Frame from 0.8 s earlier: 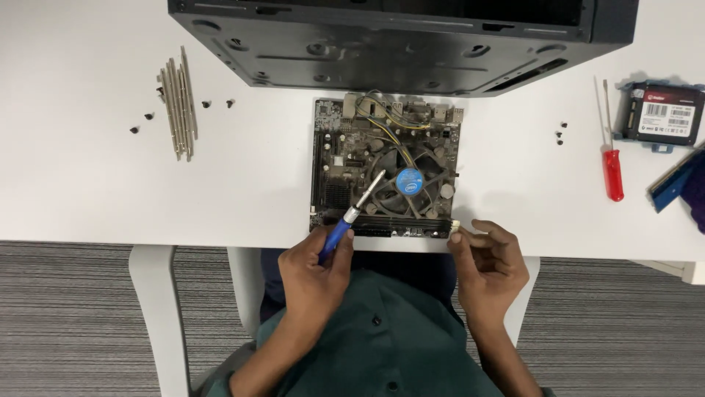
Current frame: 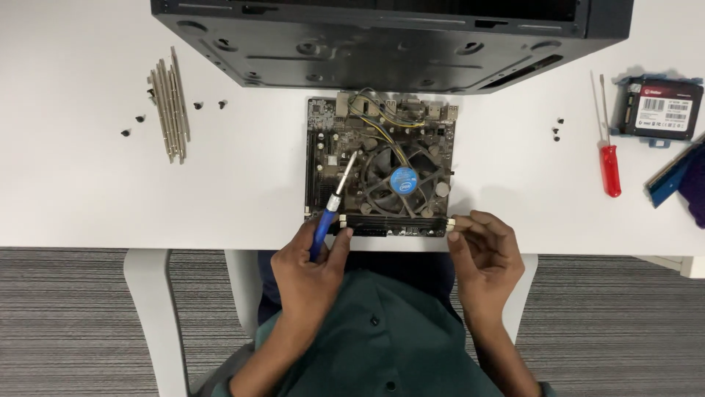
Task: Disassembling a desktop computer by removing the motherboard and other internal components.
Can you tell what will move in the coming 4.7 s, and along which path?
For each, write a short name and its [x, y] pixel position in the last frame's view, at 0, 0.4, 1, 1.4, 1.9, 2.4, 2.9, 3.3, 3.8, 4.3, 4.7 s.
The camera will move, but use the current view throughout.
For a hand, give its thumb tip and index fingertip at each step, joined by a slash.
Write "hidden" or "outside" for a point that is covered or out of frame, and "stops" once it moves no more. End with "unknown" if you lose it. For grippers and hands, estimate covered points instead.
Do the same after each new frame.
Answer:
blue-handled screwdriver: [334, 203] [340, 212] [338, 215] [333, 183] [336, 179] [326, 176] [299, 181] [285, 178] [296, 177] [293, 175] [295, 183]
left hand: [347, 232]/[332, 218] [343, 229]/[333, 214] [344, 232]/[333, 216] [336, 209]/[327, 214] [330, 207]/[328, 211] [330, 205]/[322, 223] [319, 210]/[301, 236] [333, 219]/[297, 226] [335, 218]/[297, 198] [331, 217]/[297, 197] [334, 215]/[305, 214]
right hand: [454, 233]/[473, 213] [448, 238]/[471, 218] [451, 239]/[467, 220] [451, 222]/[461, 204] [450, 221]/[452, 206] [453, 220]/[456, 204] [455, 221]/[465, 201] [447, 223]/[453, 195] [456, 222]/[448, 206] [455, 221]/[448, 207] [458, 219]/[454, 203]

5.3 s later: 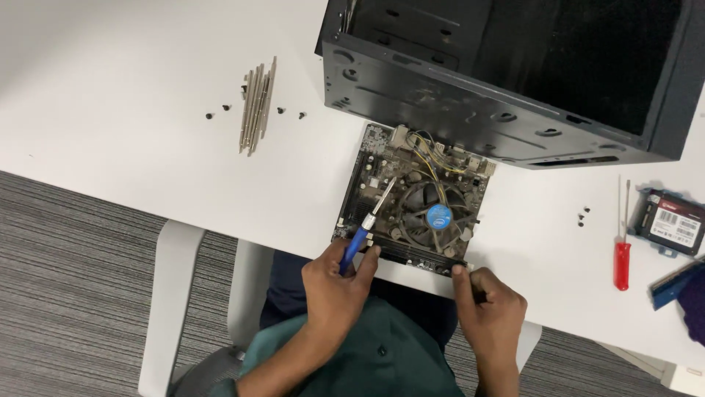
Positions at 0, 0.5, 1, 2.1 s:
blue-handled screwdriver: [369, 222] [377, 226] [373, 234] [291, 177]
motherboard with CPU fan: [415, 202] [415, 201] [412, 209] [416, 216]
left hand: [377, 249]/[362, 253] [380, 250]/[363, 264] [377, 258]/[364, 254] [306, 196]/[308, 202]
right hand: [458, 266]/[469, 296] [456, 266]/[467, 291] [458, 266]/[472, 291] [390, 247]/[443, 181]

